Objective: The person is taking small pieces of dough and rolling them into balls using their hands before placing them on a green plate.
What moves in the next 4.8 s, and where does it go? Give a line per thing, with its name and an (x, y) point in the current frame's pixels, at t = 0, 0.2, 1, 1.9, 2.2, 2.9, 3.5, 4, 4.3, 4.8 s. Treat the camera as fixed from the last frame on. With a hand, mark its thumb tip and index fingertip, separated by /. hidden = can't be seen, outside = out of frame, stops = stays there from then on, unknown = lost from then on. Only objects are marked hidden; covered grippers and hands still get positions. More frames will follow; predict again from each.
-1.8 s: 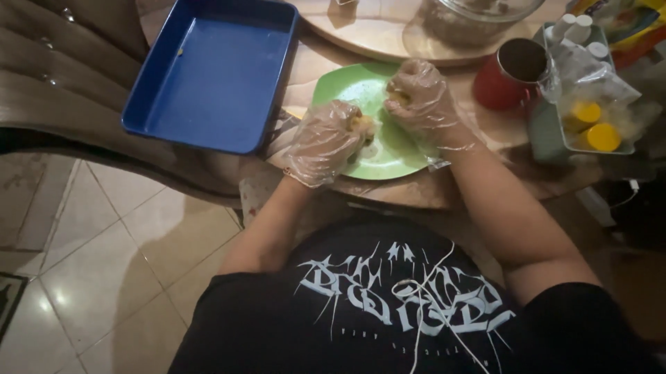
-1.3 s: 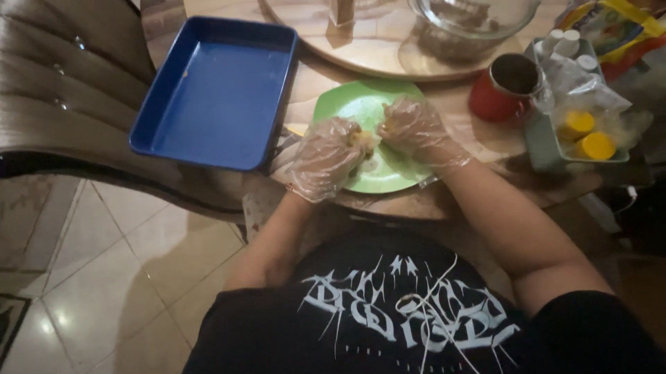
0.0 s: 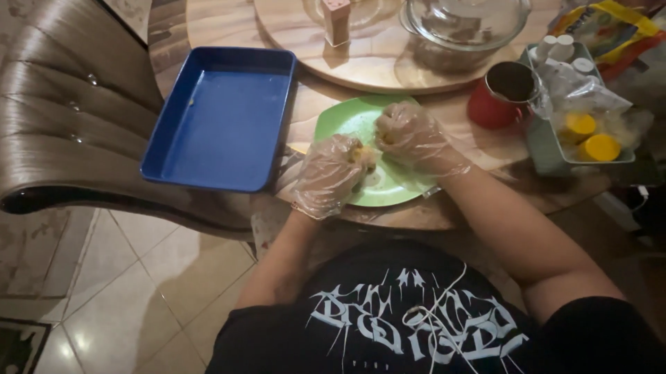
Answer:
yellow dough piece: (386, 135) (389, 138) (392, 138) (386, 130) (389, 136) (392, 129) (391, 135) (397, 132) stops
right hand: (382, 142)/(388, 138) (378, 147)/(382, 139) (379, 145)/(391, 140) (378, 147)/(388, 127) (379, 140)/(387, 131) (375, 138)/(388, 122) (379, 149)/(385, 125) (386, 149)/(387, 132) (388, 147)/(392, 130) (383, 147)/(396, 133)

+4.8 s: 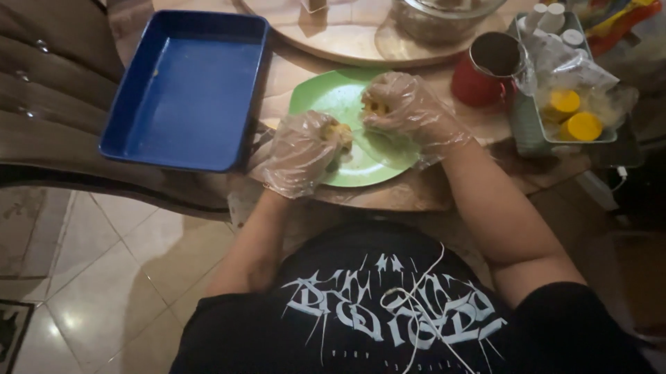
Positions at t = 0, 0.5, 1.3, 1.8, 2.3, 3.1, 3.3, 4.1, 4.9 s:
yellow dough piece: (337, 134) (342, 130) hidden hidden (330, 111) hidden hidden hidden hidden
yellow dough piece: (376, 107) (378, 105) (374, 110) (378, 109) (387, 97) (357, 135) (356, 138) (345, 124) (422, 48)
left hand: (346, 143)/(343, 135) (340, 140)/(335, 133) (356, 142)/(351, 137) (354, 156)/(350, 146) (306, 77)/(320, 95) (335, 99)/(359, 97) (345, 105)/(352, 106) (315, 83)/(330, 74) (419, 101)/(387, 75)
right hand: (359, 122)/(374, 107) (368, 123)/(373, 104) (357, 115)/(367, 99) (361, 126)/(369, 104) (375, 87)/(368, 89) (406, 121)/(393, 90) (406, 121)/(395, 89) (345, 103)/(327, 77) (412, 53)/(410, 31)

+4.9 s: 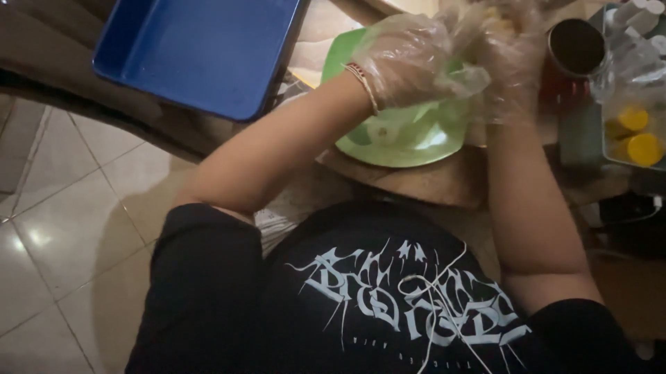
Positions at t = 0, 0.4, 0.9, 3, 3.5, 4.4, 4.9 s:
yellow dough piece: (499, 23) (470, 49) (437, 78) (449, 59) hidden hidden hidden
left hand: (479, 86)/(447, 48) (436, 74)/(423, 61) (439, 106)/(464, 41) (491, 7)/(453, 8) (404, 53)/(411, 32) (452, 60)/(453, 59) (457, 65)/(468, 56)
right hand: (486, 27)/outside (417, 53)/(418, 49) (450, 32)/(474, 50) (393, 95)/(412, 84) (405, 116)/(414, 82) (536, 18)/outside (501, 14)/outside

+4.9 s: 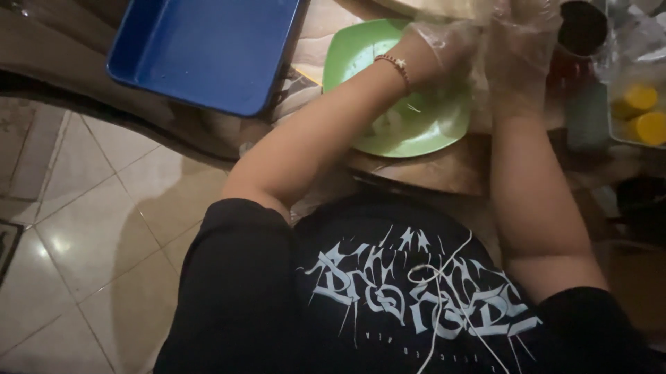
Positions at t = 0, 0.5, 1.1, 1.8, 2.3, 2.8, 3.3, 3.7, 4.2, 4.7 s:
left hand: (462, 56)/(473, 46) (396, 18)/(385, 15) (353, 20)/(356, 42) (371, 12)/(370, 38) (362, 22)/(360, 35) (368, 20)/(368, 28) (367, 15)/(367, 30) (364, 28)/(367, 31) (362, 19)/(366, 25) (368, 19)/(367, 29)
right hand: (504, 2)/outside (450, 17)/(456, 33) (389, 65)/(389, 23) (392, 78)/(407, 71) (399, 73)/(400, 64) (403, 73)/(405, 56) (387, 81)/(397, 85) (383, 73)/(399, 80) (403, 57)/(405, 74) (383, 74)/(396, 71)

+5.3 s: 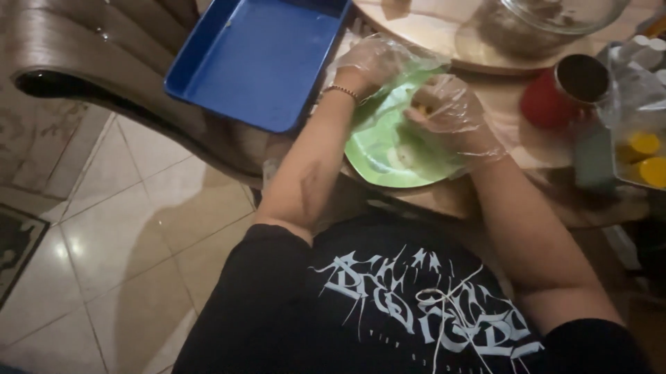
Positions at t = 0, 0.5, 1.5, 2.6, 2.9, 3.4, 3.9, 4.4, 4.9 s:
left hand: (397, 60)/(396, 76) (391, 66)/(396, 76) (392, 58)/(395, 68) (390, 63)/(391, 73) (388, 65)/(388, 72) (391, 63)/(391, 66) (389, 66)/(394, 62) (388, 72)/(393, 63) (392, 72)/(387, 68)
right hand: (410, 105)/(419, 107) (408, 109)/(417, 106) (404, 123)/(418, 116) (425, 105)/(422, 85) (409, 105)/(415, 114) (403, 111)/(420, 109) (409, 109)/(422, 113) (420, 104)/(416, 97) (405, 115)/(413, 93)

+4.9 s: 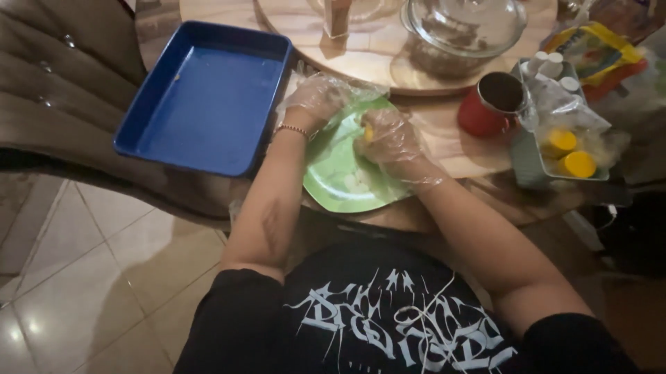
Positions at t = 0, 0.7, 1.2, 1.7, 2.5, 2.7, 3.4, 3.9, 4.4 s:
yellow dough piece: (370, 133) (367, 132) (366, 126) (363, 128) (374, 120) (371, 126) (362, 145) (366, 138) (371, 128)
left hand: (340, 104)/(336, 101) (338, 98)/(339, 97) (336, 99)/(338, 101) (335, 98)/(339, 99) (333, 101)/(338, 98) (332, 91)/(335, 101) (337, 100)/(339, 102) stops
right hand: (357, 142)/(361, 121) (359, 139)/(365, 137) (361, 131)/(363, 127) (360, 137)/(360, 138) (356, 128)/(376, 135) (357, 132)/(365, 126) (356, 144)/(359, 149) (358, 129)/(366, 139) (361, 129)/(369, 122)

